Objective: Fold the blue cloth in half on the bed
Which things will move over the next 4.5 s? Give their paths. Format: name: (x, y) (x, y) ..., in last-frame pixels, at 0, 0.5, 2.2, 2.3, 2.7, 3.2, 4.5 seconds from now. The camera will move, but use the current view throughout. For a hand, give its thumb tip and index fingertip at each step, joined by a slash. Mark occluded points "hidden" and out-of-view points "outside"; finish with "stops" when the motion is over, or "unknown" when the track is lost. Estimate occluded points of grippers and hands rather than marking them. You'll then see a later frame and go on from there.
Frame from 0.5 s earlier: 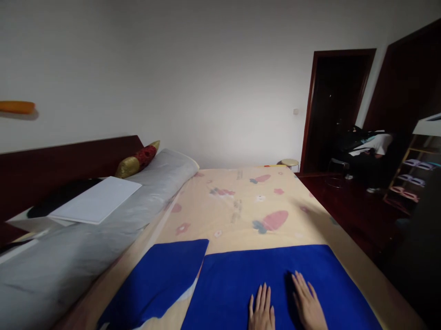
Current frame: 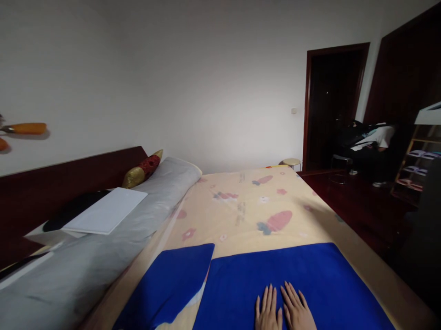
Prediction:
left hand: (281, 310)/(276, 289) (214, 323)/(210, 304) (254, 292)/(250, 276) (267, 286)/(264, 269) (283, 264)/(279, 252) (229, 266)/(226, 254) (230, 265)/(228, 254)
right hand: (284, 306)/(280, 288) (285, 306)/(282, 288) (337, 290)/(337, 271) (337, 289)/(337, 271) (336, 287)/(337, 269) (337, 289)/(337, 271) (326, 257)/(327, 243)

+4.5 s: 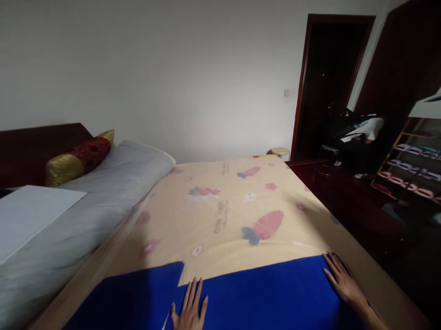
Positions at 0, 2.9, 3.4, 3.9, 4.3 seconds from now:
left hand: (204, 297)/(202, 279) (249, 325)/(249, 298) outside outside outside
right hand: (325, 272)/(325, 254) (277, 316)/(270, 293) outside/(366, 310) outside/(355, 306) outside

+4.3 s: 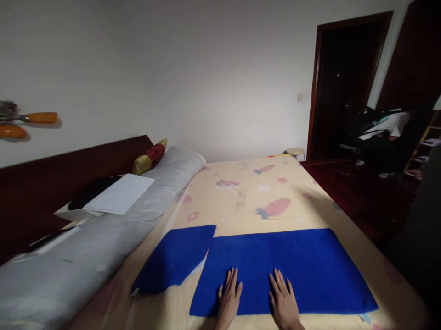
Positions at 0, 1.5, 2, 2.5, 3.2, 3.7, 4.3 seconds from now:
blue cloth: (277, 270) (277, 273) (277, 269) (268, 254) (259, 263) (256, 249) (257, 264)
left hand: (239, 284)/(237, 269) (273, 230)/(272, 233) (272, 229)/(269, 228) (236, 208)/(234, 213) (189, 232)/(186, 232) (193, 238)/(194, 231) (197, 238)/(197, 235)

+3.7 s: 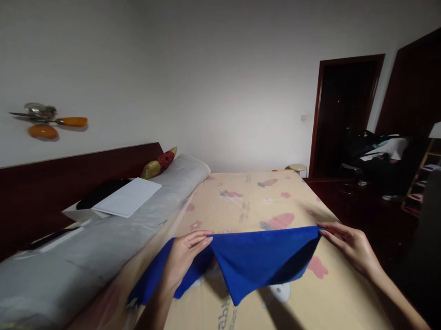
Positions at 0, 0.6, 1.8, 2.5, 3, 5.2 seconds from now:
blue cloth: (265, 258) (266, 274) (268, 253) (273, 283) (273, 289) (271, 280)
left hand: (211, 240)/(211, 234) (215, 240)/(214, 238) (226, 218)/(222, 216) outside outside unknown
right hand: (321, 233)/(317, 227) (319, 239)/(317, 238) (309, 213)/(308, 213) (326, 317)/(321, 315) outside (294, 318)/(294, 298)

